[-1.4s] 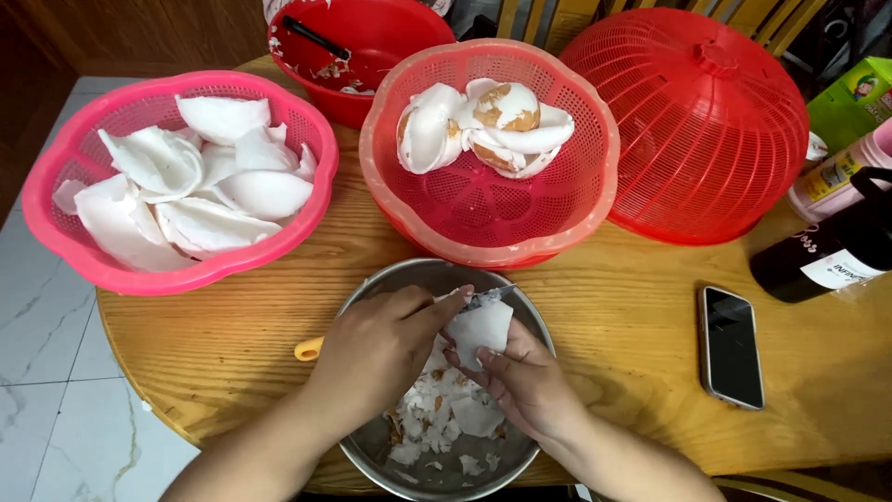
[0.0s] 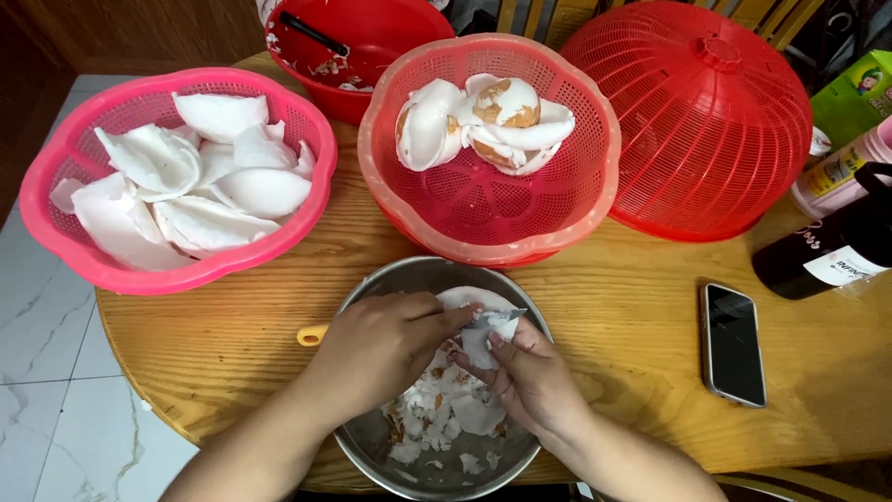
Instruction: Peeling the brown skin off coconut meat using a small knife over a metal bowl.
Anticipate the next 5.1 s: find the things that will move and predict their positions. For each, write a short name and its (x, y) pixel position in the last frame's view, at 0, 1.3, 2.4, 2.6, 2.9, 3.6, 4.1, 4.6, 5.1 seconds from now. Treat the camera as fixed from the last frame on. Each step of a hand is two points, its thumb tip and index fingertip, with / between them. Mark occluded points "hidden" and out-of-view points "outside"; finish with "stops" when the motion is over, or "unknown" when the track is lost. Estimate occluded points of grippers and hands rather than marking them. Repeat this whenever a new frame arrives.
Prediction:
small knife with yellow handle: (453, 319) (453, 317) (457, 335) (454, 337) (452, 322) (452, 319) (452, 314) (454, 327) (454, 334)
white peeled coconut piece: (482, 323) (486, 314) (490, 308) (489, 303) (490, 302) (473, 333) (474, 326) (470, 315) (473, 312)
left hand: (437, 338)/(475, 308) (436, 333)/(473, 304) (436, 349)/(483, 330) (446, 353)/(480, 340) (436, 332)/(470, 310) (436, 332)/(471, 304) (433, 327)/(473, 303) (441, 346)/(476, 317) (438, 351)/(478, 325)
right hand: (489, 337)/(477, 309) (484, 343)/(478, 293) (536, 319)/(499, 295) (520, 313)/(491, 294) (504, 330)/(490, 318) (468, 350)/(451, 311) (469, 354)/(456, 314) (467, 350)/(455, 352) (474, 351)/(470, 320)

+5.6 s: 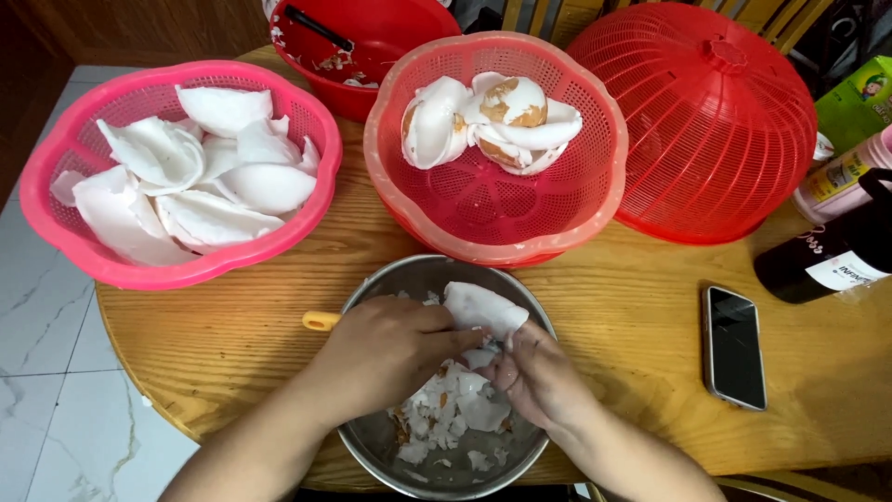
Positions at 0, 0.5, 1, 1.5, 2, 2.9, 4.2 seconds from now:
small knife with yellow handle: (457, 342) (454, 349) (437, 372) (444, 309) (442, 330) (442, 339) (451, 384)
white peeled coconut piece: (485, 312) (479, 317) (485, 319) (486, 333) (492, 324) (489, 326) (561, 357)
left hand: (450, 353)/(484, 333) (439, 363)/(478, 347) (435, 377)/(469, 377) (431, 310)/(465, 302) (438, 340)/(470, 328) (447, 344)/(475, 340) (453, 384)/(461, 389)
right hand: (510, 337)/(467, 310) (504, 316)/(506, 331) (508, 319)/(510, 370) (505, 321)/(475, 313) (506, 312)/(474, 301) (501, 316)/(467, 307) (589, 342)/(564, 314)

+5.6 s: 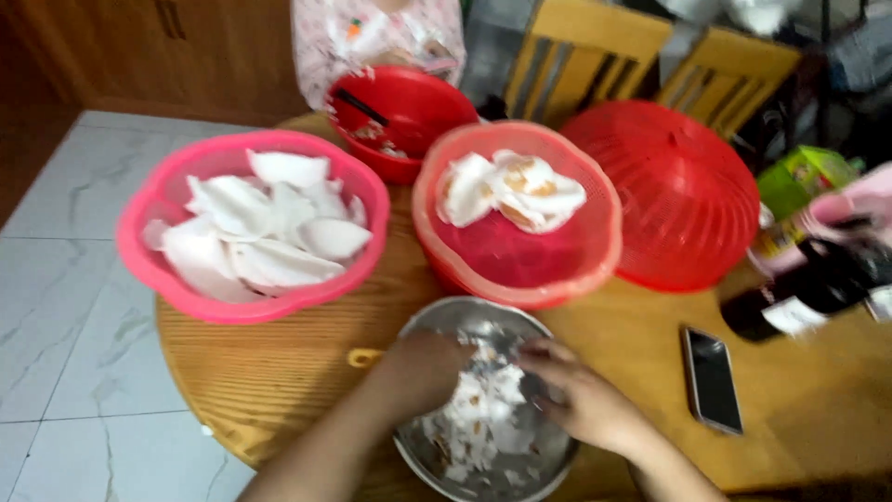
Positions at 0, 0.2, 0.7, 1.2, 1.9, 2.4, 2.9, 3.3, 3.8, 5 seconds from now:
small knife with yellow handle: (453, 363) (447, 353) (423, 356) (413, 365) (419, 369) (420, 319) (455, 316) (448, 304) stops
coconut piece with brown skin patches: (524, 174) (524, 174) (524, 174) (467, 167) (532, 138) (501, 356) (499, 337) (494, 321) (491, 324) (491, 315)
left hand: (462, 367)/(475, 365) (441, 355)/(453, 330) (411, 366)/(428, 343) (416, 373)/(429, 357) (432, 377)/(446, 356) (429, 324)/(433, 312) (456, 323)/(457, 305) (444, 317)/(451, 289) (445, 321)/(455, 295) (444, 321)/(458, 292)
right hand: (542, 402)/(513, 360) (471, 388)/(472, 337) (519, 376)/(523, 363) (452, 200)/(455, 144) (564, 133)/(562, 101) (488, 317)/(457, 320) (489, 375)/(442, 370) (467, 360)/(451, 337) (470, 351)/(455, 334) (467, 347)/(455, 333)

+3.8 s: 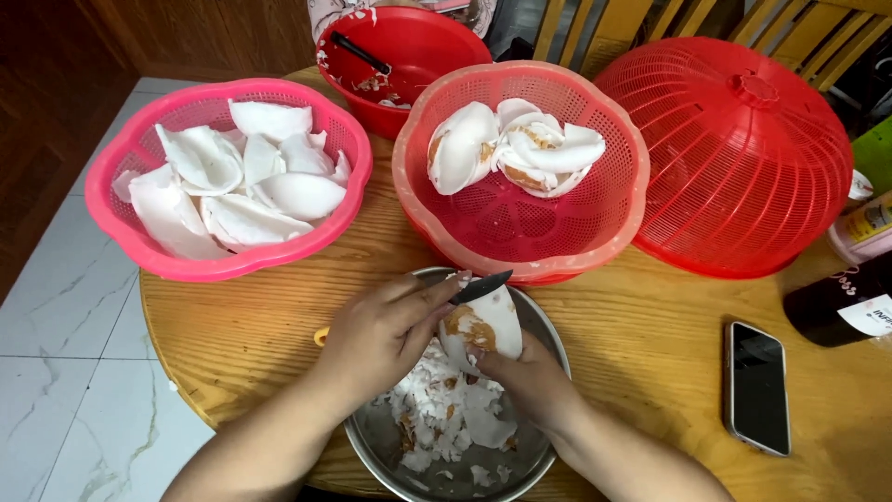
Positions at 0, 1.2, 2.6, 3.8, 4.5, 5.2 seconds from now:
small knife with yellow handle: (452, 297) (453, 297) (478, 303) (476, 306) (478, 316) (472, 320)
coconut piece with brown skin patches: (481, 329) (480, 315) (511, 370) (503, 297) (510, 286) (493, 289)
left hand: (444, 310)/(461, 281) (443, 309)/(465, 278) (467, 306)/(501, 288) (489, 321)/(505, 300) (488, 328)/(500, 317) (482, 329)/(501, 326)
right hand: (472, 349)/(460, 325) (469, 344)/(460, 324) (468, 327)/(472, 320) (463, 345)/(465, 316) (453, 333)/(460, 320) (455, 342)/(466, 336)

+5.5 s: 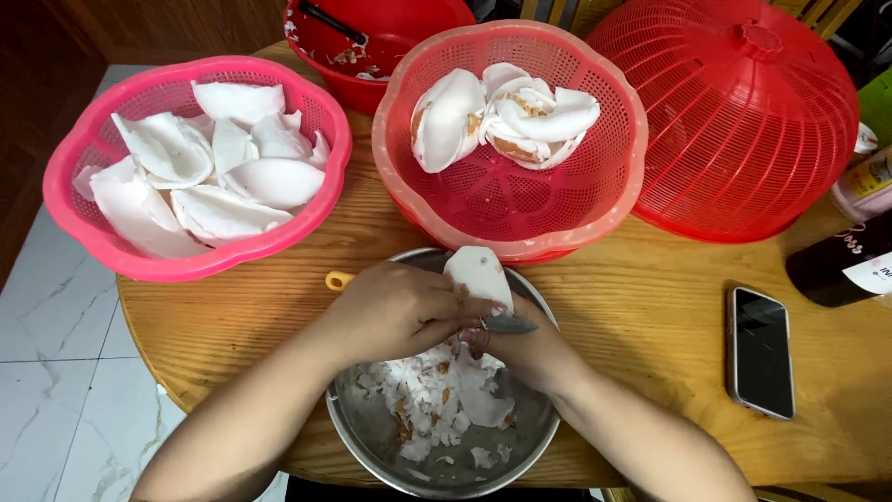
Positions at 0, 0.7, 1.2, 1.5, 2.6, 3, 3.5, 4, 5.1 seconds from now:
small knife with yellow handle: (466, 312) (455, 293) (454, 286) (447, 265) (456, 292) (452, 272) (458, 283) stops
coconut piece with brown skin patches: (478, 282) (508, 263) (506, 268) (492, 282) (500, 275) (492, 281) (495, 282) (492, 278) (494, 270)
left hand: (478, 320)/(480, 316) (437, 317)/(490, 272) (449, 292)/(482, 250) (435, 274)/(467, 237) (451, 298)/(479, 293) (434, 280)/(476, 248) (448, 287)/(489, 263) (460, 293)/(496, 281) (449, 288)/(493, 270)
right hand: (456, 332)/(468, 320) (468, 313)/(481, 266) (471, 317)/(477, 275) (460, 319)/(467, 286) (476, 306)/(481, 280) (465, 318)/(467, 291) (474, 320)/(475, 299) (469, 309)/(468, 298) (459, 310)/(466, 270)

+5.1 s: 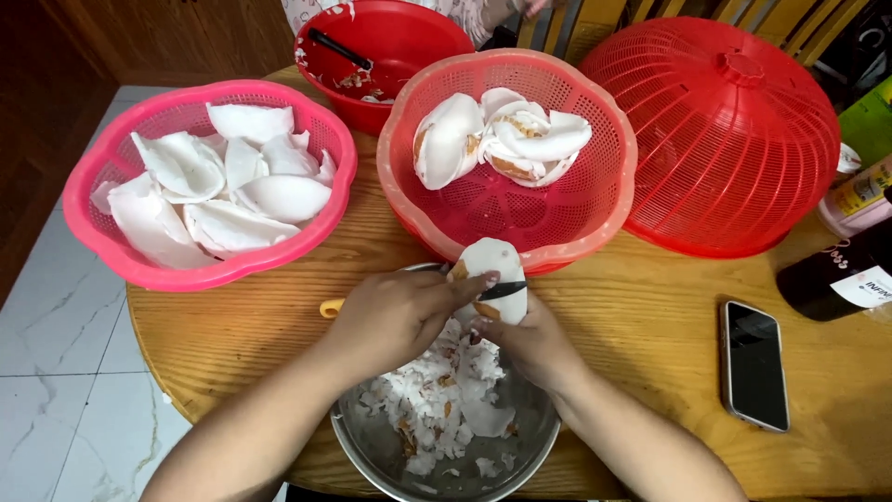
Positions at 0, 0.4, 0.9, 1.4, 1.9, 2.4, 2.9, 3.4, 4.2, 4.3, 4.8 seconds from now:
small knife with yellow handle: (460, 296) (467, 301) (468, 309) (471, 308) (457, 308) (463, 359) (451, 291) (445, 280) (460, 312) (451, 281) (456, 290)
coconut piece with brown skin patches: (492, 280) (493, 278) (490, 277) (492, 275) (521, 273) (521, 273) (492, 286) (474, 305) (475, 293) (475, 303) (473, 302)
left hand: (450, 296)/(491, 279) (458, 305)/(504, 286) (458, 313)/(505, 297) (469, 314)/(499, 280) (457, 306)/(466, 292) (460, 380)/(471, 357) (441, 298)/(465, 262) (426, 287)/(472, 260) (454, 314)/(489, 312) (432, 288)/(478, 269) (437, 295)/(485, 278)
right hand: (459, 318)/(465, 281) (468, 315)/(473, 278) (465, 317)/(468, 289) (460, 347)/(476, 284) (545, 279)/(512, 266) (495, 290)/(510, 265) (466, 309)/(463, 281) (451, 326)/(455, 275) (466, 320)/(453, 303) (455, 327)/(459, 288) (462, 330)/(464, 296)

